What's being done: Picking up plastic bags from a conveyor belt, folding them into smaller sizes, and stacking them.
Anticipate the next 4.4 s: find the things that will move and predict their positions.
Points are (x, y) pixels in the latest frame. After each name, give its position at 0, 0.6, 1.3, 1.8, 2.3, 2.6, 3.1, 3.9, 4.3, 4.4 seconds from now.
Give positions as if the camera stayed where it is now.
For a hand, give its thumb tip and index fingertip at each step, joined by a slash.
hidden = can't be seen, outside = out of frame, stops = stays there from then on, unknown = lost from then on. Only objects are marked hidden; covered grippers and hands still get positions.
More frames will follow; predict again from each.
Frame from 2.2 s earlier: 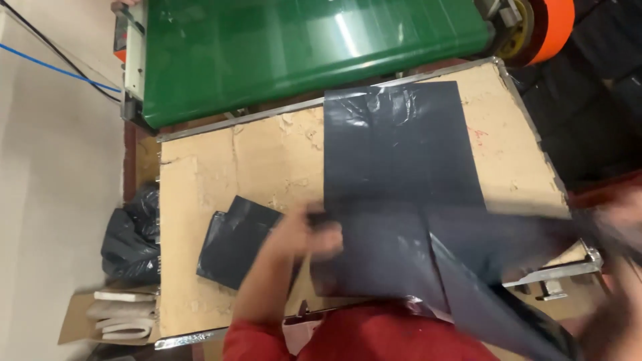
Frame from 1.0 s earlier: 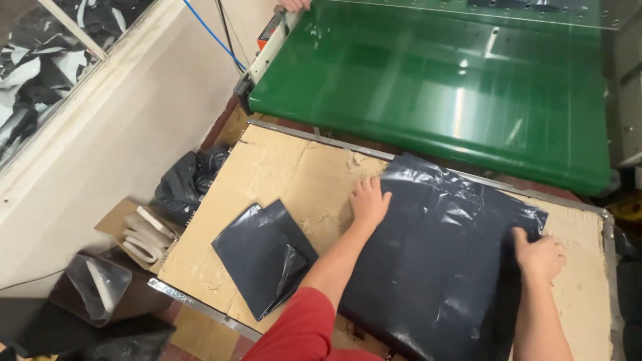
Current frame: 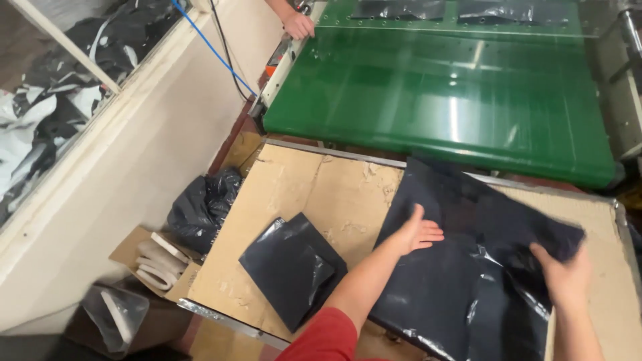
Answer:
black plastic bag: (471, 263) (454, 305) (459, 319) (499, 344) outside (482, 323) (444, 308) (286, 265) (291, 258) (297, 262)
left hand: (417, 202)/(440, 227) (392, 242)/(390, 233) outside (468, 291)/(452, 296) (488, 320)/(481, 310) (382, 269)/(378, 263) (263, 239)/(265, 236) (241, 247)/(236, 245) (275, 246)/(259, 226) (281, 237)/(268, 222)
right hand: (535, 245)/(559, 234) outside/(527, 354) outside/(416, 351) outside outside (510, 325)/(516, 324) (466, 310)/(474, 317) (294, 268)/(296, 247) (265, 332)/(256, 305) (267, 332)/(261, 306)

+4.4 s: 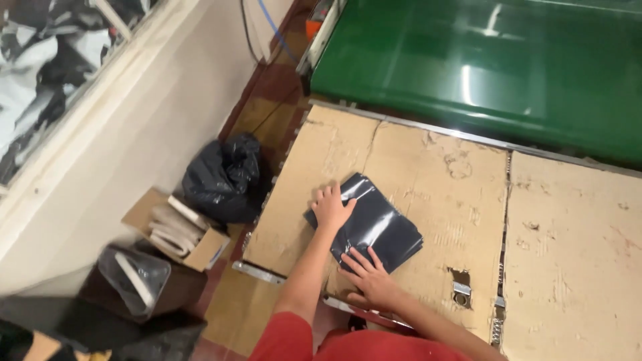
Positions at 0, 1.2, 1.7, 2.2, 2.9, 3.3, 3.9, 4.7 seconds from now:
black plastic bag: (369, 227) outside outside outside hidden hidden hidden hidden
left hand: (354, 201)/(337, 185) outside outside (577, 328)/(568, 318) (366, 239)/(364, 234) (363, 214)/(361, 213) (364, 214)/(362, 216) (392, 159)/(392, 160)
right hand: (348, 294)/(340, 269) outside outside outside (477, 246)/(496, 233) (474, 245)/(494, 232) (475, 246)/(493, 233) (523, 187)/(523, 184)

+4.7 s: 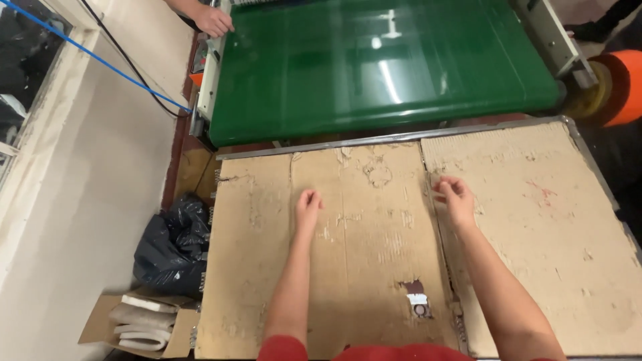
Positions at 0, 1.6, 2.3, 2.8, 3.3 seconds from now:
black plastic bag: hidden (311, 255) (318, 207) (324, 231) (319, 234)
right hand: (442, 184)/(442, 180) (419, 340)/(432, 300) (379, 227)/(384, 226) (393, 299)/(400, 294) (364, 164)/(365, 147)

